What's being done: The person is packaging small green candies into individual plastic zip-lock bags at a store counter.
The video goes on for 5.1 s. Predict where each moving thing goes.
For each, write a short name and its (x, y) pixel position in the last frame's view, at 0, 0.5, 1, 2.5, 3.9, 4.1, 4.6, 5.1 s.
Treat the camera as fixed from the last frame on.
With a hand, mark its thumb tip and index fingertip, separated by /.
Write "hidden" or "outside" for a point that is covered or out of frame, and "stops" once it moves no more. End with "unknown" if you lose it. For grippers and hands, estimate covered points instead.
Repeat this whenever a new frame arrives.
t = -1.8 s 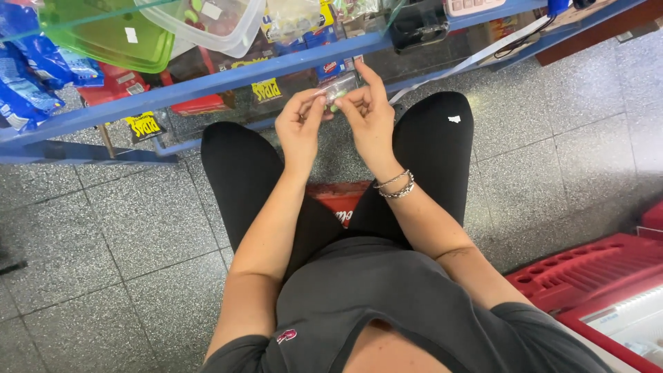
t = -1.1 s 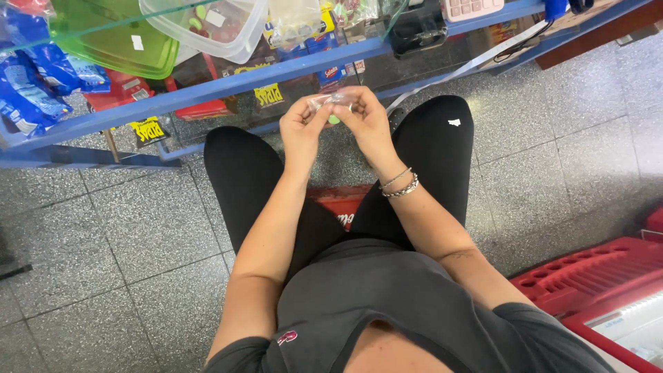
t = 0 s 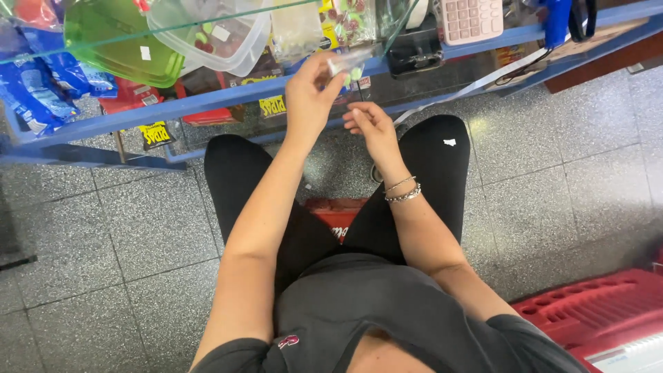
small clear bag of candies: (350, 65) (355, 45) stops
clear plastic container: (211, 31) (211, 31) (213, 20) (234, 61) (209, 34) stops
left hand: (344, 73)/(340, 58) (344, 79)/(349, 73) (260, 59)/(248, 30) (236, 114)/(236, 115) (296, 75)/(305, 44) (290, 61)/(288, 30) (293, 39)/(297, 26) (292, 62)/(301, 39)
right hand: (355, 110)/(347, 107) (352, 116)/(347, 112) (352, 117)/(347, 113) (350, 117)/(344, 114) (347, 118)/(339, 121) (348, 117)/(340, 119) (345, 121)/(338, 122) (341, 124)/(335, 124)

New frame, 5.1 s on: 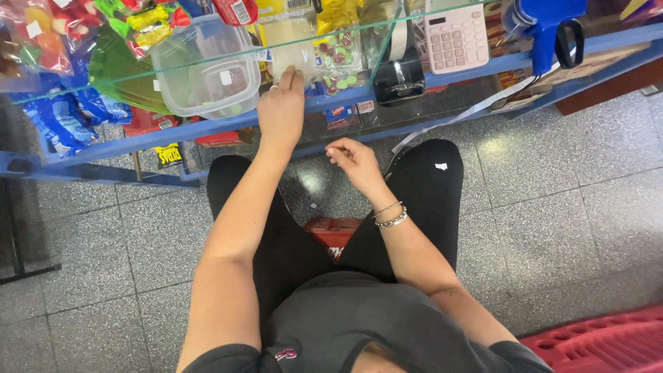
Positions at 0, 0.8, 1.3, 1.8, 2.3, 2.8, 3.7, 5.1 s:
small clear plastic bag: hidden (326, 158) (327, 155) (327, 159) (331, 152) (329, 151) (324, 144) (321, 146)
left hand: (288, 94)/(295, 74) (311, 149)/(314, 146) (311, 152)/(314, 147) (313, 150)/(317, 146) (317, 150)/(319, 142) (318, 150)/(314, 133) (317, 149)/(313, 147) (318, 152)/(317, 152)
right hand: (331, 151)/(326, 150) (342, 147)/(338, 144) (342, 146)/(339, 142) (343, 144)/(337, 144) (347, 139)/(346, 146) (338, 147)/(341, 141) (339, 141)/(337, 142) (337, 158)/(338, 153)

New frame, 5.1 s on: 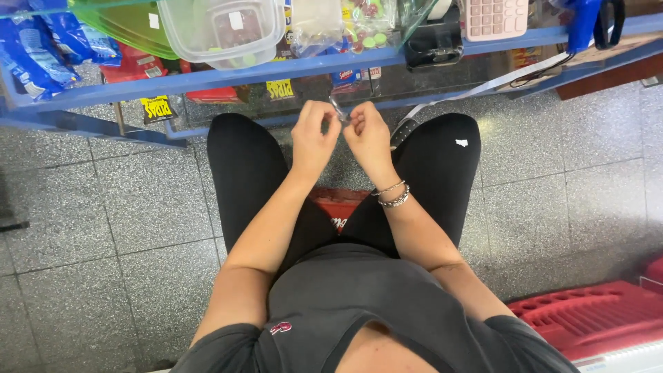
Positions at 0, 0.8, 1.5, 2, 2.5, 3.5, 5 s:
small clear plastic bag: (339, 110) (359, 120) hidden hidden (349, 140) (352, 112) (335, 113)
left hand: (336, 116)/(335, 116) (346, 133)/(350, 127) (341, 136)/(341, 140) (341, 142)/(340, 144) (339, 145)/(338, 147) (333, 120)/(341, 111) (227, 23)/(233, 23)
right hand: (352, 125)/(355, 119) (362, 126)/(365, 113) (358, 141)/(365, 147) (355, 155)/(363, 161) (342, 157)/(355, 155) (361, 112)/(357, 114) (355, 114)/(353, 118)

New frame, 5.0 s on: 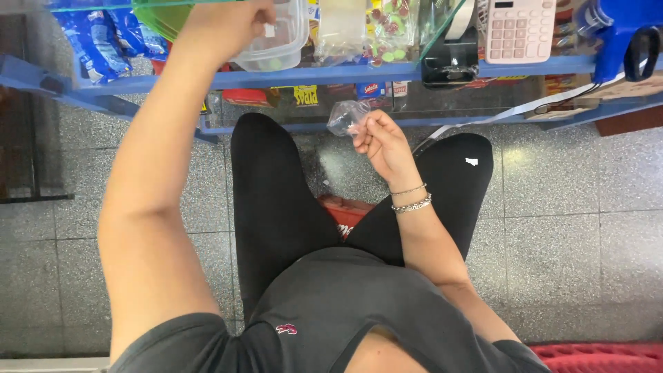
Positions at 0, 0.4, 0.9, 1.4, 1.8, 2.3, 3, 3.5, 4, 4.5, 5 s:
small clear plastic bag: (348, 118) (349, 114) (348, 114) (350, 113) (354, 119) (356, 125) (362, 117) (352, 114) stops
bunch of green candies: hidden hidden hidden (268, 16) (268, 16) (268, 16) (268, 16) (265, 19) (263, 22) (281, 50) (304, 86)
left hand: (260, 28)/(266, 29) (253, 41)/(263, 36) (253, 37)/(266, 37) unknown
right hand: (368, 121)/(365, 125) (370, 116)/(366, 122) (369, 117)/(365, 122) (374, 116)/(369, 119) (365, 124)/(359, 124) (355, 133)/(352, 119) (368, 128)/(362, 114) (364, 126)/(358, 111) stops

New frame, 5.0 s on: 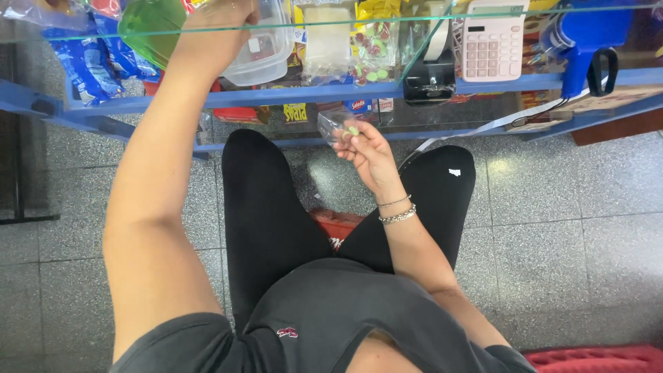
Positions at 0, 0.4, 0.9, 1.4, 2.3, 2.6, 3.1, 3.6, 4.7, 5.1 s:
small clear plastic bag: (338, 126) (338, 141) (344, 131) (348, 134) (342, 139) (349, 146) (357, 146) (351, 149) stops
bunch of green candies: (295, 102) (318, 135) (347, 140) (345, 143) (346, 145) (349, 148) (363, 146) (350, 149) stops
left hand: (236, 35)/(246, 26) (318, 137)/(323, 130) (349, 147)/(336, 102) (347, 136)/(346, 126) (351, 149)/(348, 135) (338, 141)/(343, 135) (325, 137)/(335, 129) (343, 148)/(341, 138) (345, 153)/(343, 145) (340, 150)/(339, 143)
right hand: (351, 138)/(347, 124) (348, 146)/(344, 128) (355, 145)/(354, 128) (354, 139)/(356, 130) (354, 143)/(354, 136) (362, 139)/(361, 134) (372, 137)/(366, 137) (368, 138)/(361, 125) (360, 147)/(360, 138) (470, 97)/(475, 90)

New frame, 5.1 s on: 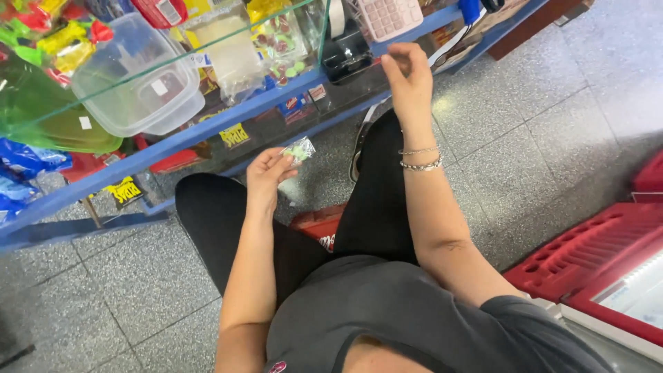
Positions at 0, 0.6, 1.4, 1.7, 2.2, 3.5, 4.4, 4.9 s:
small clear plastic bag: (299, 150) (296, 149) (294, 149) (296, 149) (295, 150) (282, 144) (275, 149) (281, 150)
bunch of green candies: (298, 152) (294, 151) (291, 151) (293, 151) (293, 152) (281, 145) (273, 151) (280, 151)
left hand: (290, 157)/(286, 150) (288, 157)/(284, 149) (286, 157)/(283, 150) (287, 156)/(284, 150) (288, 157)/(284, 149) (275, 151)/(272, 147) (275, 152)/(266, 145) (282, 153)/(273, 145)
right hand: (385, 60)/(387, 51) (359, 45)/(361, 56) (352, 60)/(360, 70) (355, 60)/(363, 70) (355, 61)/(364, 70) (289, 156)/(293, 120) (293, 158)/(298, 159) (295, 156)/(294, 154)

